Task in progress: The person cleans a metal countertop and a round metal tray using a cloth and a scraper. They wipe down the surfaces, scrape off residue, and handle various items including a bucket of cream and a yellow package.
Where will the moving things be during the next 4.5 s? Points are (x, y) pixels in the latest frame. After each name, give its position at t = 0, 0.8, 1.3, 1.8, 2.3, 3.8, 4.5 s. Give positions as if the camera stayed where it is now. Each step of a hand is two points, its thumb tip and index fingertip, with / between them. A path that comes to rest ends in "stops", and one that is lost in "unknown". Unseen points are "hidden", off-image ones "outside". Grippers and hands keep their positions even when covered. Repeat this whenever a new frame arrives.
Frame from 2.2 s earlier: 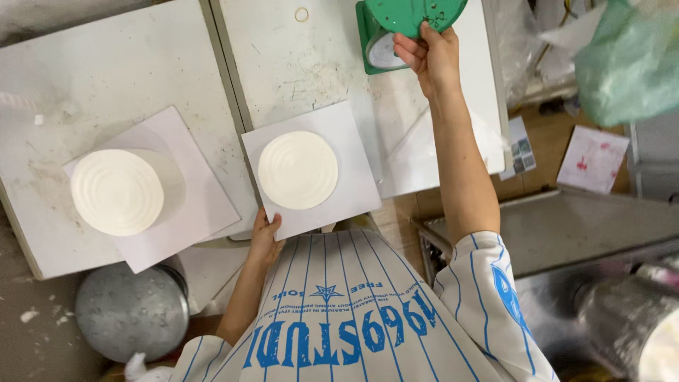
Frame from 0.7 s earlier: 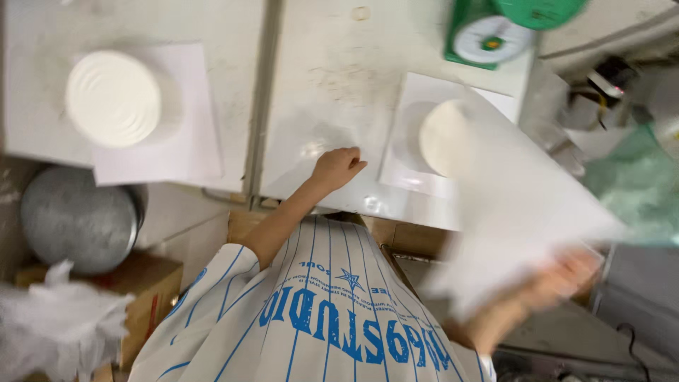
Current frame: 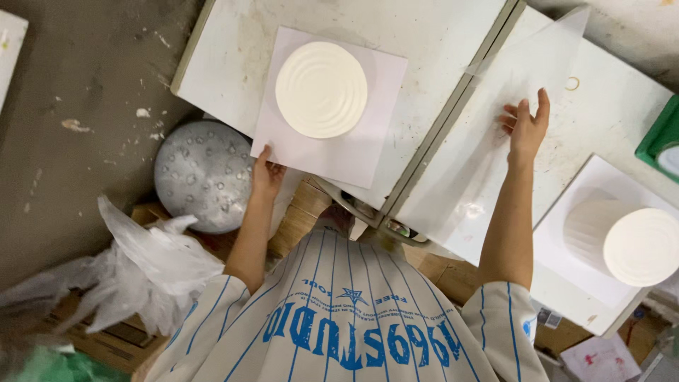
smaller white round cake on a square board: (626, 244) (626, 244) (632, 208) (636, 224) (617, 329) stops
larger white round cake on a square board: (323, 92) (434, 161) (488, 139) (492, 131) (516, 220) stops
clear plastic piping bag: (499, 127) (525, 95) (543, 73) (543, 73) (543, 73) (278, 318) outside
left hand: (269, 146)/(275, 147) (349, 197)/(356, 181) (415, 178)/(410, 175) (437, 185)/(434, 188) (426, 181)/(421, 187) (278, 327)/(273, 319) outside
right hand: (525, 100)/(542, 90) (568, 312)/(573, 314) (589, 255)/(609, 275) (629, 287)/(641, 287) (629, 296)/(638, 293) (282, 318)/(281, 296) outside

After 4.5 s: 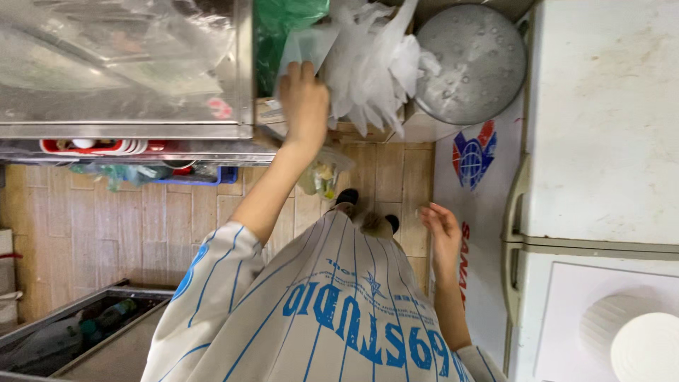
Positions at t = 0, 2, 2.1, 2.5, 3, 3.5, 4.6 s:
white chest freezer lid: (607, 117) hidden outside stops
right hand: (432, 213)/(432, 205) (503, 366)/(512, 369) outside outside outside outside outside

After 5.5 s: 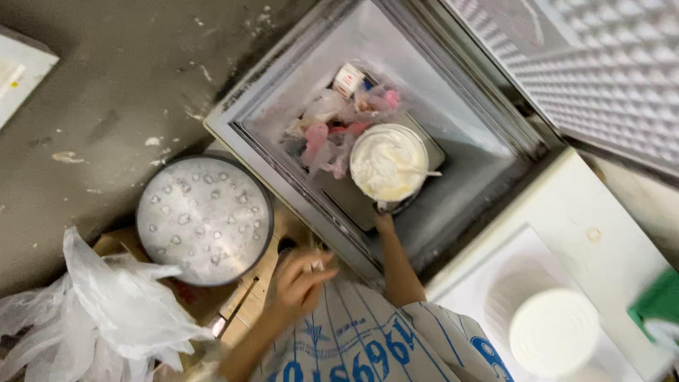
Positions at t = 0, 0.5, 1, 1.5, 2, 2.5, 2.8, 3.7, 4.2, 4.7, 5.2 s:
white chest freezer lid: (589, 64) (522, 60) (468, 31) (419, 76) (419, 76) (419, 76) hidden hidden hidden hidden hidden
metal bucket of cream with spatula: (389, 164) (408, 168) (408, 168) hidden hidden hidden hidden hidden hidden hidden hidden
right hand: (368, 203)/(373, 197) (391, 260)/(391, 247) (364, 312)/(371, 300) outside outside outside outside outside outside outside outside

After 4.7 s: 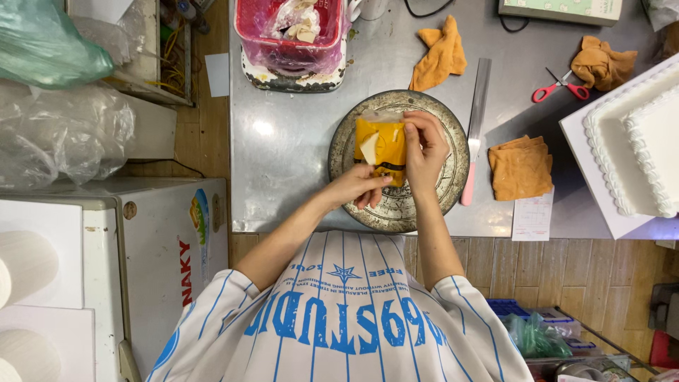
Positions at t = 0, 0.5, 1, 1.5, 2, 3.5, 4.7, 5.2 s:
yellow package: (382, 149) (385, 152) (385, 164) (396, 168) (404, 164) (581, 25) stops
round worn metal turntable tray: (399, 161) (399, 161) (399, 161) (399, 161) (399, 161) (328, 162) (370, 145) (370, 145)
orange cloth: (439, 56) (439, 56) (439, 56) (439, 56) (439, 56) (439, 56) (438, 88) (377, 166)
left hand: (389, 178)/(386, 186) (381, 181)/(380, 185) (363, 175)/(373, 175) (358, 177)/(379, 163) (354, 196)/(389, 179) (275, 186)/(267, 175) (272, 148)/(271, 136) (355, 178)/(361, 153)
right hand: (410, 125)/(406, 123) (416, 151)/(386, 153) (411, 179)/(383, 166) (422, 188)/(389, 172) (441, 178)/(396, 140) (396, 170)/(395, 155) (471, 67)/(459, 79) (398, 173)/(412, 163)

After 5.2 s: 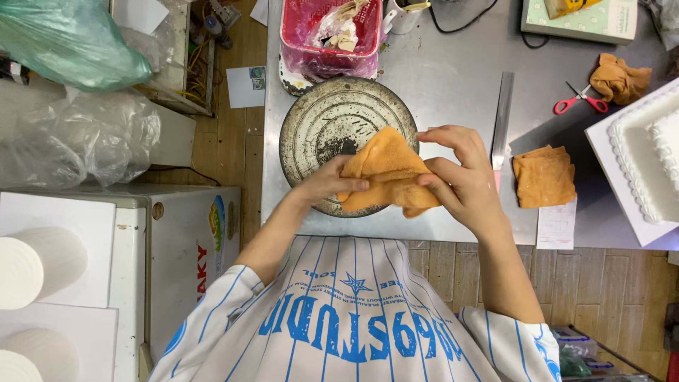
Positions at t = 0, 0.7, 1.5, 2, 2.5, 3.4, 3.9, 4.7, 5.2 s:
orange cloth: (388, 173) (388, 203) (376, 205) (418, 213) (382, 201) (493, 147) (460, 134) (440, 156) (376, 211)
left hand: (367, 183)/(373, 157) (388, 202)/(378, 186) (382, 177)/(368, 174) (423, 256)/(436, 211) (352, 196)/(373, 155) (411, 203)/(431, 175) (420, 266)/(451, 215) (365, 156)/(378, 144) (292, 182)/(309, 169)
right hand: (411, 179)/(425, 169) (351, 227)/(336, 196) (395, 234)/(385, 223) (372, 228)/(366, 194) (345, 248)/(359, 186) (483, 184)/(477, 147) (459, 150)/(423, 128) (454, 165)/(428, 139) (417, 180)/(389, 167)

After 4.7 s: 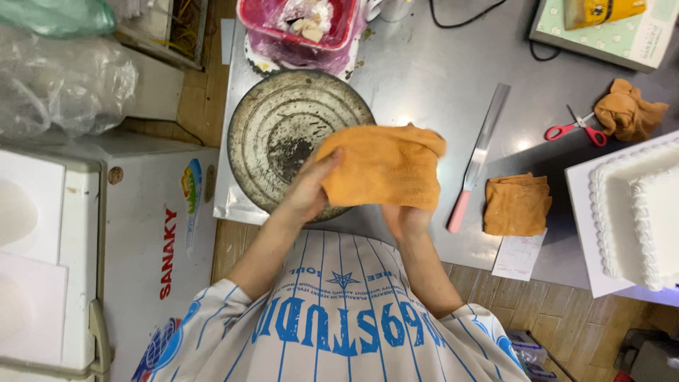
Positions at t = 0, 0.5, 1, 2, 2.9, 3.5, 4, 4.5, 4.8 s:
orange cloth: (382, 167) (334, 204) (339, 178) (311, 136) (365, 177) (280, 166) (352, 198) (380, 222) (254, 208)
left hand: (341, 153)/(359, 141) (260, 177)/(283, 164) (362, 233)/(394, 179) (315, 168)/(317, 142) (252, 226)/(253, 202) (254, 256)/(257, 233) (259, 259)/(267, 248) (265, 272)/(272, 262) (248, 304)/(256, 293)
right hand: (433, 168)/(411, 139) (399, 180)/(372, 165) (372, 170)/(341, 154) (306, 169)/(308, 124) (353, 199)/(344, 180) (271, 182)/(263, 169) (356, 217)/(359, 188) (359, 222)/(368, 202) (260, 218)/(251, 193)

